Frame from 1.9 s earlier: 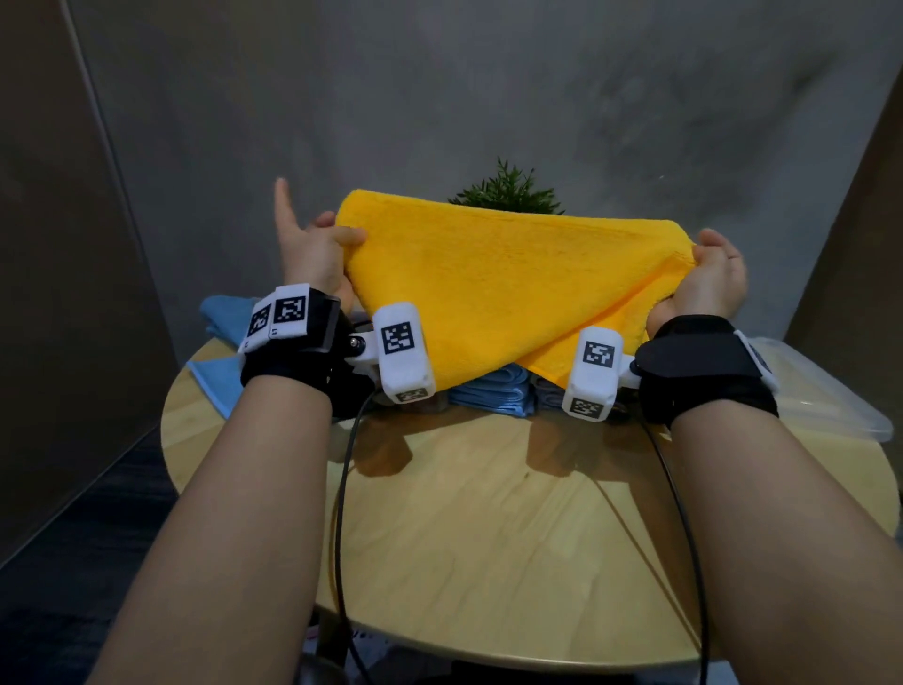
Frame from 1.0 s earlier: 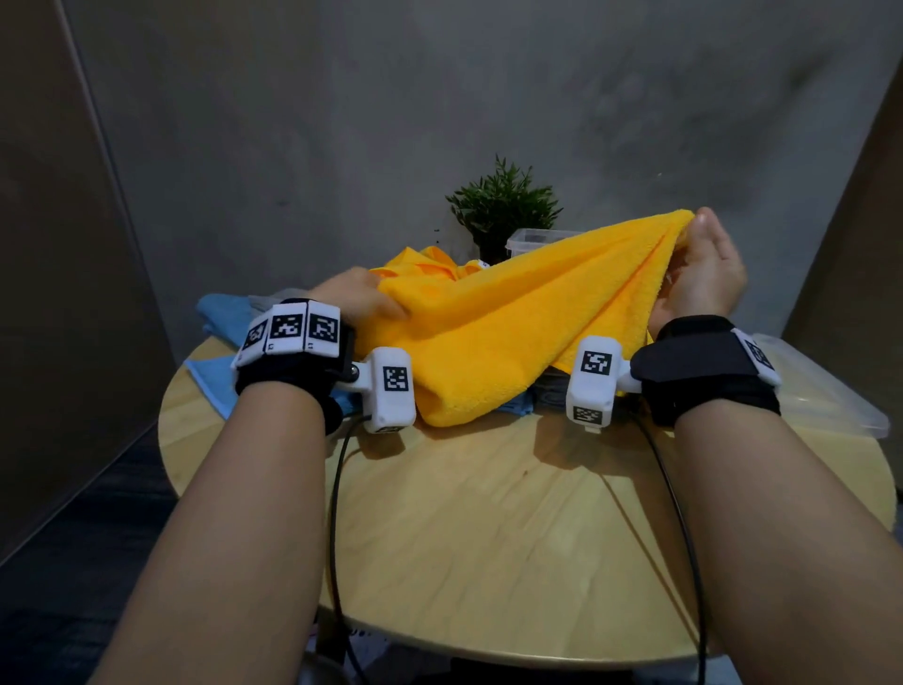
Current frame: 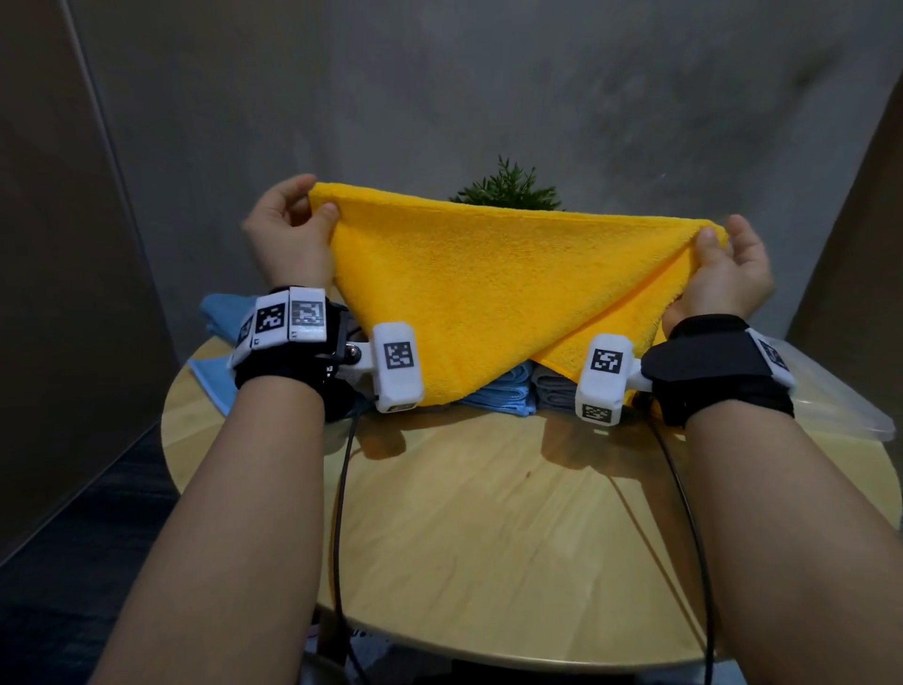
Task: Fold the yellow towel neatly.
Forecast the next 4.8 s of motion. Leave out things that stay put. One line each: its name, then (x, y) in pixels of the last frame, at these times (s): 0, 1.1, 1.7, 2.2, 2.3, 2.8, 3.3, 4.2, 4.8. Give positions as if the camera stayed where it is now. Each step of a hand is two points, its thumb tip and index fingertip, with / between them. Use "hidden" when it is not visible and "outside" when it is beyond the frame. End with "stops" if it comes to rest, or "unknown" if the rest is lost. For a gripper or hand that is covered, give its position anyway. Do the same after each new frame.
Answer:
yellow towel: (502, 287) (513, 318) (526, 295) (536, 284) (534, 284) (525, 304) (536, 274) (555, 278) (552, 286)
left hand: (331, 202)/(313, 178) (492, 265)/(464, 242) (466, 248)/(448, 247) (450, 244)/(434, 215) (445, 245)/(441, 222) (472, 229)/(452, 234) (515, 276)/(481, 241) (510, 293)/(470, 295) (447, 275)/(441, 279)
right hand: (701, 233)/(726, 217) (516, 225)/(522, 220) (599, 197)/(600, 202) (626, 197)/(625, 201) (626, 193)/(624, 198) (573, 198)/(579, 156) (572, 155)/(568, 155) (689, 156)/(686, 158) (726, 221)/(714, 214)

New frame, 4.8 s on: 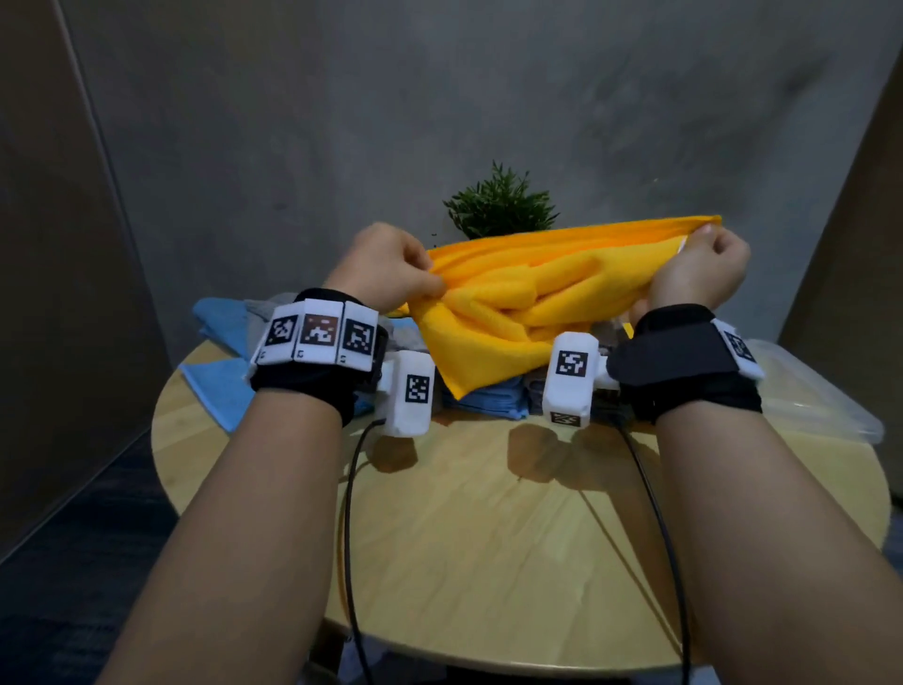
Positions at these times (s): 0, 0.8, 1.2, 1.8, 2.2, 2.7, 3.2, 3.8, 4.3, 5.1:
yellow towel: (543, 290) (542, 307) (524, 293) (549, 310) (533, 325) (533, 334) (526, 329) (536, 321) stops
left hand: (439, 279)/(433, 283) (415, 281)/(391, 291) (368, 234)/(350, 260) (430, 316)/(414, 321) (406, 289)/(410, 295) (442, 317)/(442, 333) (416, 279)/(421, 280) (400, 288)/(382, 299) (401, 316)/(385, 281) (374, 304)/(398, 313)
right hand: (715, 226)/(703, 219) (734, 257)/(724, 255) (730, 262)/(720, 259) (741, 283)/(730, 277) (671, 271)/(651, 271) (605, 300)/(601, 313) (626, 290)/(622, 306) (703, 261)/(694, 264) (731, 253)/(722, 254) (728, 255)/(721, 255)

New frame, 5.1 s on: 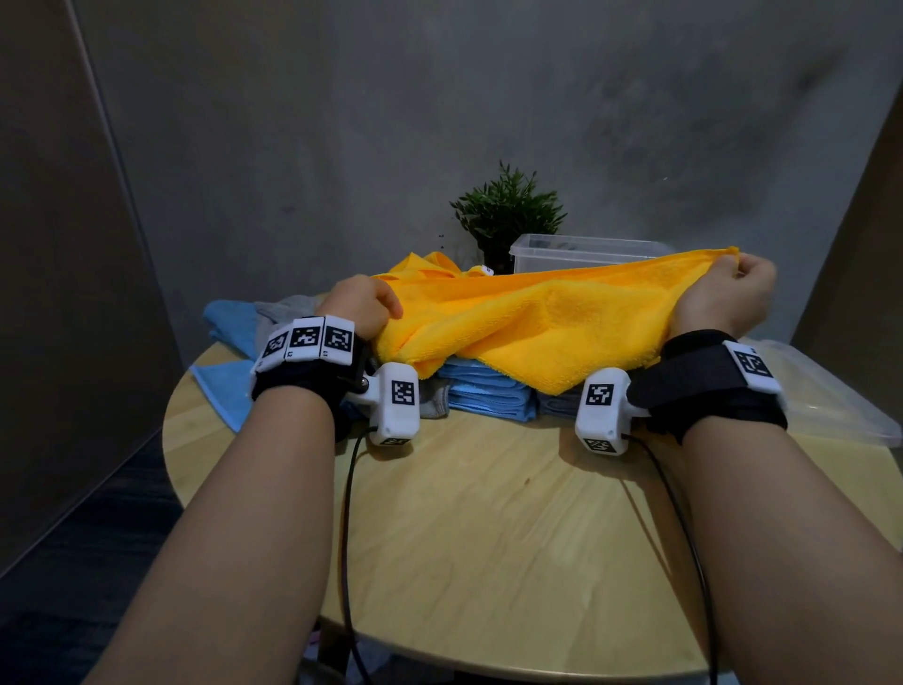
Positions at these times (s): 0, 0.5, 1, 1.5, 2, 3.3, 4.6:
yellow towel: (547, 319) (550, 319) (554, 323) (503, 313) (506, 311) (509, 295) (511, 299)
left hand: (381, 306)/(405, 315) (397, 328)/(389, 333) (418, 340)/(416, 343) (458, 269)/(451, 270) (490, 262)/(479, 258) (320, 217)/(321, 240) (315, 218)/(320, 203)
right hand: (739, 255)/(733, 255) (741, 253)/(734, 252) (738, 250)/(732, 248) (568, 239)/(532, 242) (498, 252)/(498, 248) (722, 226)/(732, 211) (734, 234)/(725, 226)

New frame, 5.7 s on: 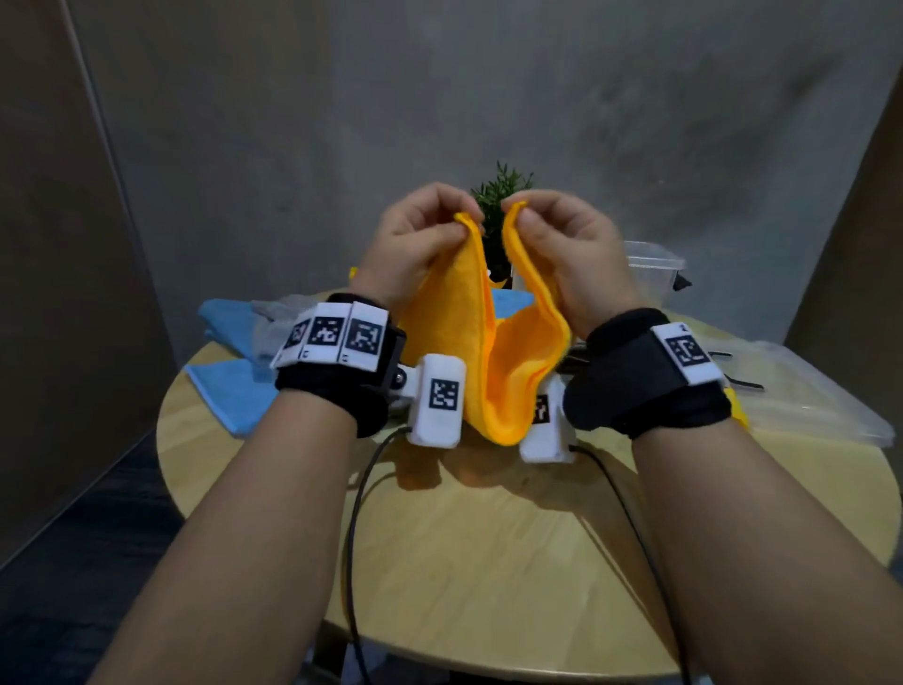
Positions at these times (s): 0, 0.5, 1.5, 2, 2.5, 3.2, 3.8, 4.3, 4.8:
yellow towel: (487, 332) (490, 328) (487, 324) (492, 325) (486, 326) (423, 248) (482, 254) (519, 318) (511, 317)
left hand: (466, 237)/(479, 222) (479, 228)/(483, 210) (480, 227)/(472, 208) (486, 226)/(494, 214) (483, 220)/(493, 220) (329, 150)/(329, 167) (354, 156)/(360, 178) (459, 294)/(417, 263) (427, 302)/(429, 293)
right hand: (518, 218)/(505, 208) (501, 225)/(496, 217) (494, 225)/(504, 188) (493, 234)/(495, 219) (494, 221)/(536, 185) (485, 268)/(489, 247) (566, 165)/(578, 161) (566, 269)/(578, 231) (577, 299)/(564, 277)

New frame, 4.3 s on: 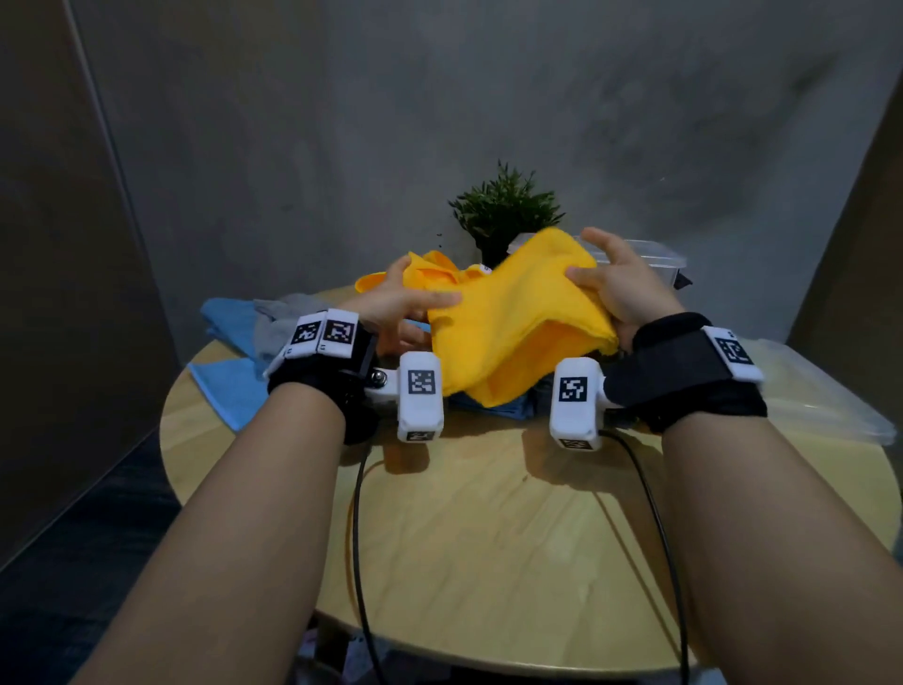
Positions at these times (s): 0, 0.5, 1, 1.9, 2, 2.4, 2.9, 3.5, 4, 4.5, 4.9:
yellow towel: (519, 316) (512, 315) (514, 306) (512, 309) (513, 302) (506, 294) (481, 286) (458, 222) (467, 236) (548, 243) (557, 274)
left hand: (459, 292)/(418, 262) (428, 300)/(430, 291) (438, 337)/(435, 284) (462, 304)/(447, 296) (452, 287)/(437, 285) (467, 294)/(465, 264) (469, 283)/(461, 242) (459, 223)/(435, 202) (406, 220)/(402, 224) (471, 268)/(444, 254) (553, 302)/(540, 286)
right hand: (566, 267)/(578, 230) (577, 298)/(564, 275) (570, 285)/(565, 283) (545, 321)/(557, 265) (549, 323)/(560, 261) (541, 311)/(543, 228) (466, 314)/(461, 193) (474, 270)/(521, 217) (536, 232)/(580, 227) (622, 223)/(637, 213) (606, 205)/(612, 192)

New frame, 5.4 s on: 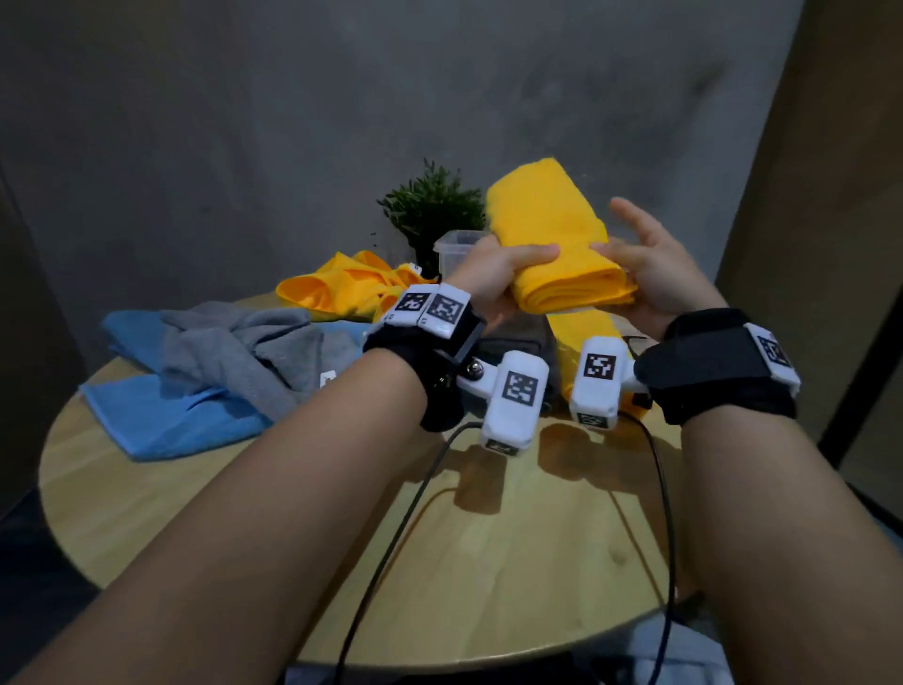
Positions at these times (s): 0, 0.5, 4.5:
yellow towel: (556, 240) (608, 335) (604, 308)
yellow towel: (353, 285) (353, 285) (399, 281)
left hand: (561, 256)/(539, 247) (590, 335)/(589, 315) (278, 214)/(328, 231)
right hand: (589, 248)/(609, 206) (619, 324)/(607, 324) (528, 236)/(498, 232)

